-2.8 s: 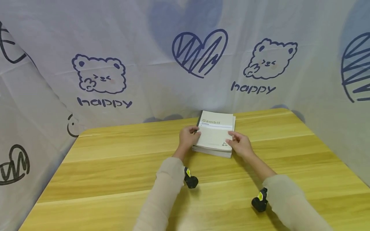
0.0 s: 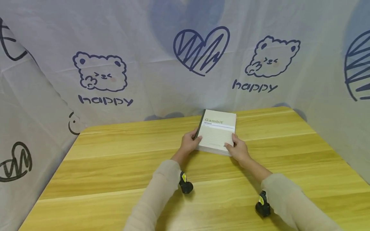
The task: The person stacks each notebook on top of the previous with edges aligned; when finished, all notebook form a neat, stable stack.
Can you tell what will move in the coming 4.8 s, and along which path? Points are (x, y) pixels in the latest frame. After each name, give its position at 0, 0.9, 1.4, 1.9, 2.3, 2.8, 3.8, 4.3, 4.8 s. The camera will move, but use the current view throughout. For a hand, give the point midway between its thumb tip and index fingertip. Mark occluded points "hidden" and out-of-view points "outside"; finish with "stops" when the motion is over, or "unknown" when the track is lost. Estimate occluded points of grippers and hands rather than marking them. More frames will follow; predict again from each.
stack of white Gambit notebooks: (216, 132) (215, 133) (211, 136) (207, 138) (204, 141) (200, 144) (197, 148) stops
left hand: (198, 131) (197, 136) (194, 139) (190, 142) (187, 145) (184, 149) (181, 153) stops
right hand: (227, 137) (225, 138) (223, 140) (219, 142) (216, 144) (213, 147) (211, 151) stops

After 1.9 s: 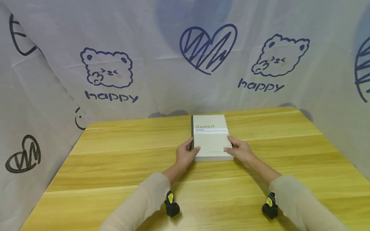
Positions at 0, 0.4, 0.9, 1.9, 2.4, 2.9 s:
stack of white Gambit notebooks: (211, 137) (208, 139) (205, 143) (202, 147) stops
left hand: (194, 141) (191, 143) (188, 147) (185, 151) stops
right hand: (223, 141) (220, 143) (217, 146) (215, 150) stops

